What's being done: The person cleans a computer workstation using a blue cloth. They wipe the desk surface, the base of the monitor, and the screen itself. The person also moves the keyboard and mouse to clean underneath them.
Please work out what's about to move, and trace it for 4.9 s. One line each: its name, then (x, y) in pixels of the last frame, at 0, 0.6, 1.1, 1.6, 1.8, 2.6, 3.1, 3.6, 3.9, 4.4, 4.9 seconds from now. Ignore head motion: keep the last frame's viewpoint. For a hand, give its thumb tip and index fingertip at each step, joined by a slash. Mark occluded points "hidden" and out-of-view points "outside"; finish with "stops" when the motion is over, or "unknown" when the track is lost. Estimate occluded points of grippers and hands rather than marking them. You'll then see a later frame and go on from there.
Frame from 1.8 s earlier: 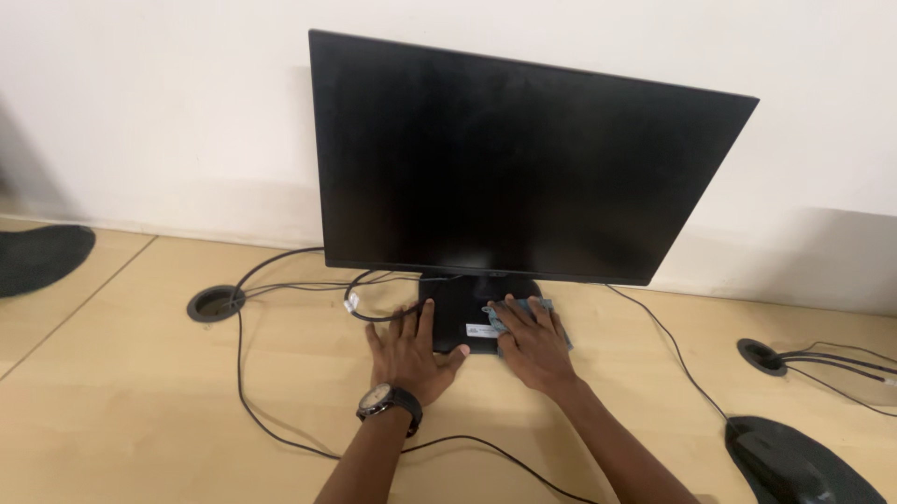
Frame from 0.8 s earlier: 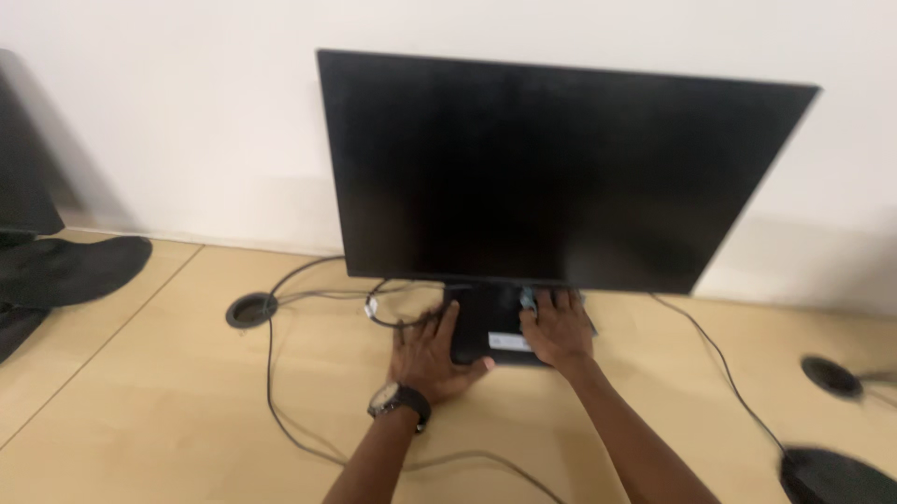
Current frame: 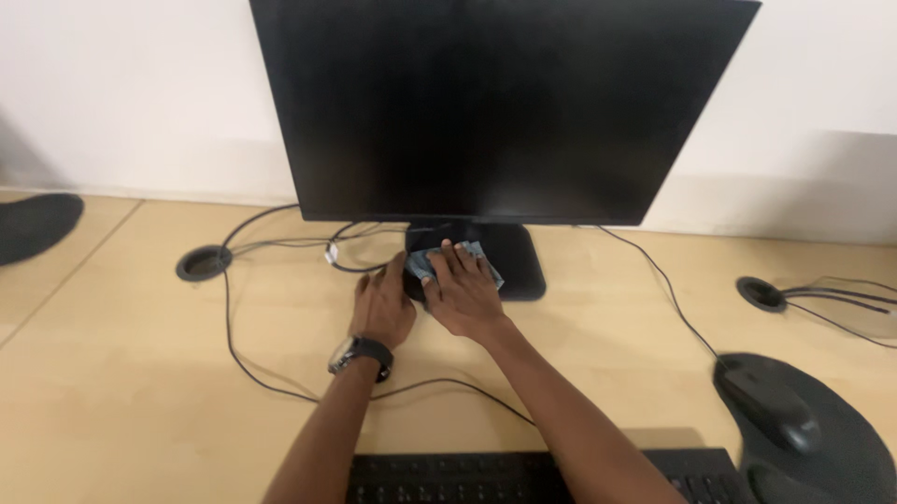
blue striped cloth: (454, 266) (445, 256) (444, 266) (521, 265) (477, 257) (471, 246) (485, 239) (484, 242) (521, 297) (854, 323) outside
left hand: (403, 293)/(400, 251) (388, 277)/(383, 229) (417, 270)/(405, 251) (440, 308)/(407, 260) (448, 307)/(411, 258) (446, 306)/(412, 257) (446, 305)/(412, 258) (443, 304)/(410, 257) (459, 301)/(434, 272) (881, 334)/(835, 299) outside
right hand: (430, 281)/(437, 254) (402, 259)/(414, 235) (414, 296)/(419, 263) (503, 261)/(513, 248) (492, 232)/(488, 231) (463, 243)/(483, 230) (468, 227)/(480, 234) (471, 251)/(491, 240) (518, 305)/(520, 284) outside outside

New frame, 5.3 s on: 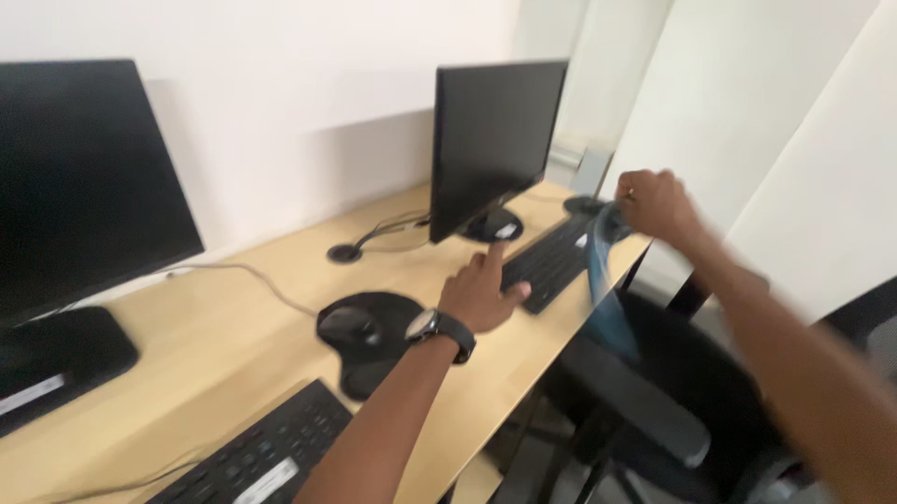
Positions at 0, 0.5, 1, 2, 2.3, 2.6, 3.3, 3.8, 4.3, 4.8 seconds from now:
blue striped cloth: (607, 273) (564, 64) (547, 248) (495, 290) (714, 28) (499, 265) (534, 301) (410, 241) (270, 291) (48, 378)
left hand: (529, 288)/(505, 238) (524, 264)/(488, 188) (517, 280)/(478, 204) (462, 245)/(459, 233) (452, 259)/(427, 244) (452, 270)/(423, 250) (487, 287)/(440, 243) (427, 260)/(415, 242) (200, 230)/(244, 239) outside/(6, 319)
right hand: (628, 199)/(623, 199) (593, 183)/(605, 173) (548, 197)/(545, 189) (499, 268)/(463, 235) (560, 247)/(529, 228) (555, 255)/(529, 238) (509, 199)/(479, 186) (388, 122)/(402, 124) (299, 183)/(292, 231) (57, 295)/(52, 300)

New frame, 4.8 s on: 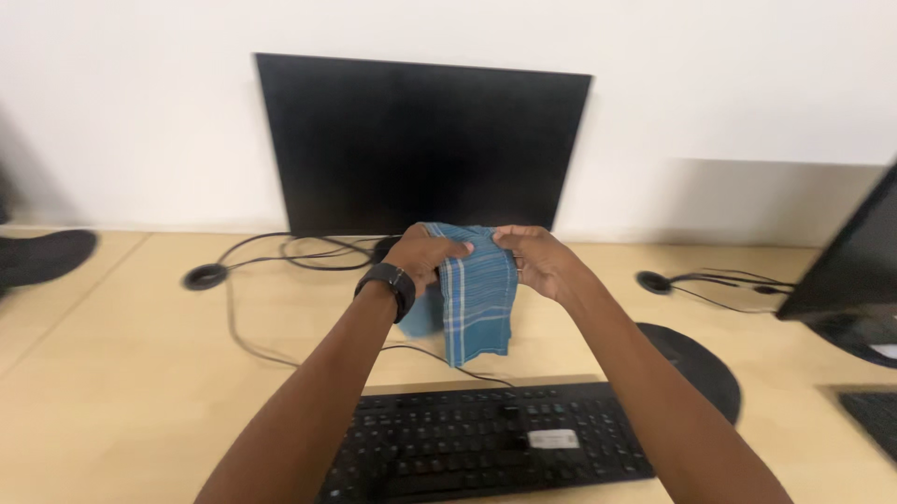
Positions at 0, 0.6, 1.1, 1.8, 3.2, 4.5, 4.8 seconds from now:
blue striped cloth: (469, 287) (426, 281) (433, 298) (433, 293) (442, 325) stops
thin black keyboard cable: (294, 365) (294, 365) (294, 365) (294, 365) (294, 365) (325, 387) (328, 393)
left hand: (469, 245)/(463, 242) (417, 256)/(419, 244) (405, 306)/(398, 304) (395, 231)/(420, 235) (400, 347)/(390, 303) (371, 374)/(352, 391) (387, 331)/(371, 308)
right hand: (492, 237)/(486, 239) (447, 248)/(440, 239) (461, 268)/(460, 275) (455, 249)/(461, 219) (475, 319)/(489, 291) (424, 367)/(428, 374) (426, 380)/(439, 379)

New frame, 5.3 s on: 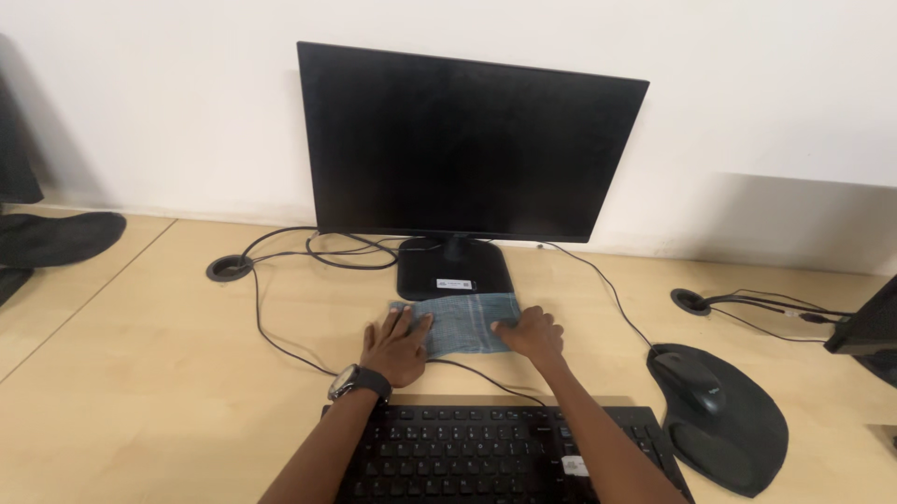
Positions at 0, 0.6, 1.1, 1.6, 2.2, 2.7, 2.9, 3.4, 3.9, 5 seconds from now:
blue striped cloth: (460, 323) (450, 321) (429, 328) (481, 292) (504, 292) (488, 293) (477, 299) (425, 316) (430, 315) (433, 305)
black thin-bezel monitor: (462, 151) (462, 151) (462, 151) (462, 151) (462, 151) (462, 151) (462, 151) (463, 144) (467, 144) (459, 132)
left hand: (420, 350)/(428, 315) (440, 298)/(441, 315) (416, 316)/(391, 295) (418, 286)/(409, 286) (397, 259)/(384, 261) (332, 240)/(347, 230) (340, 240)/(365, 229) (352, 226)/(388, 217) (349, 187)/(356, 192) (339, 198)/(355, 201)
right hand: (495, 327)/(532, 320) (458, 308)/(466, 282) (438, 324)/(447, 308) (488, 322)/(489, 281) (497, 310)/(516, 289) (491, 315)/(497, 282) (481, 324)/(479, 286) (437, 341)/(428, 306) (434, 334)/(436, 306) (485, 296)/(456, 264)

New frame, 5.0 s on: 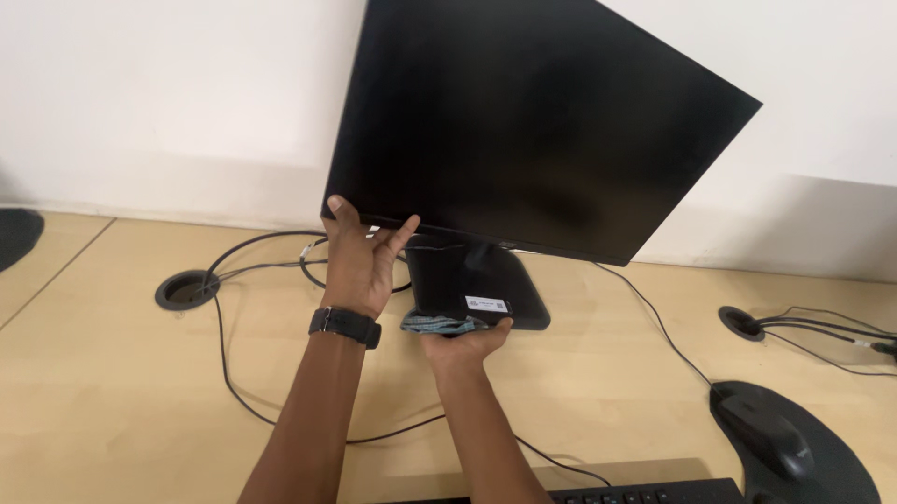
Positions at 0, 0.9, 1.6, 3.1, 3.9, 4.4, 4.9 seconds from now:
blue striped cloth: (443, 325) (430, 304) (448, 354) outside (278, 69) (291, 232) (296, 105)
black thin-bezel monitor: (516, 119) (506, 128) (494, 150) (515, 161) stops
left hand: (333, 195)/(352, 196) (329, 201)/(340, 212) (290, 249)/(337, 241) outside (286, 72)/(234, 12) (297, 232)/(286, 203) (272, 72)/(235, 21)
right hand: (507, 318)/(472, 276) (411, 326)/(413, 289) (452, 358)/(456, 343) (383, 18)/(401, 50) (375, 21)/(392, 44) stops

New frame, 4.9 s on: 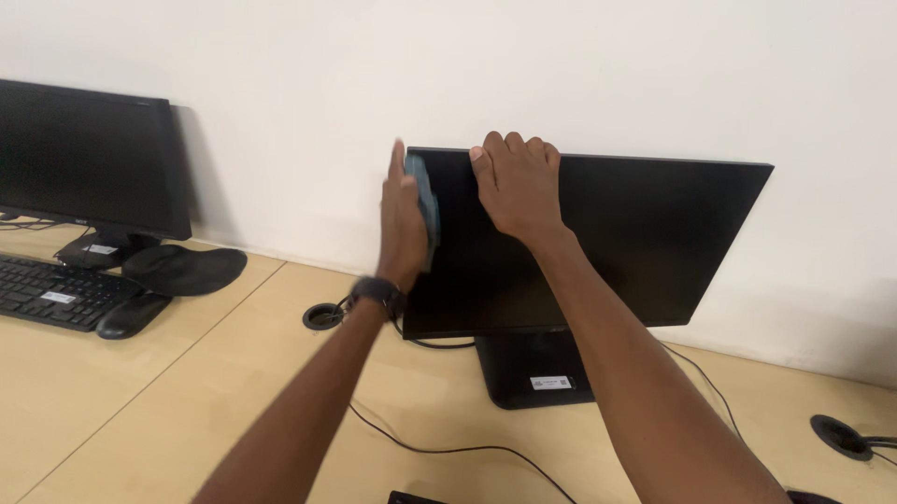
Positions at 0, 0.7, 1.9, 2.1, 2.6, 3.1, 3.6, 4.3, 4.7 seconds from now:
blue striped cloth: (423, 200) (415, 249) (416, 337) (409, 315) (437, 178) (503, 154) (495, 163) (662, 163) (722, 176)
left hand: (413, 183)/(394, 151) (415, 251)/(407, 234) (411, 320)/(408, 316) (400, 299)/(396, 280) (416, 154)/(427, 119) (452, 112)/(434, 85) (484, 155)/(447, 118) (489, 165)/(453, 153) (478, 165)/(454, 154)
right hand: (477, 151)/(488, 161) (472, 153)/(484, 163) (472, 155)/(483, 166) (471, 160)/(482, 161) (456, 194)/(459, 143) (452, 170)/(450, 137) (455, 192)/(461, 145) (634, 170)/(647, 152) (698, 185)/(714, 169)

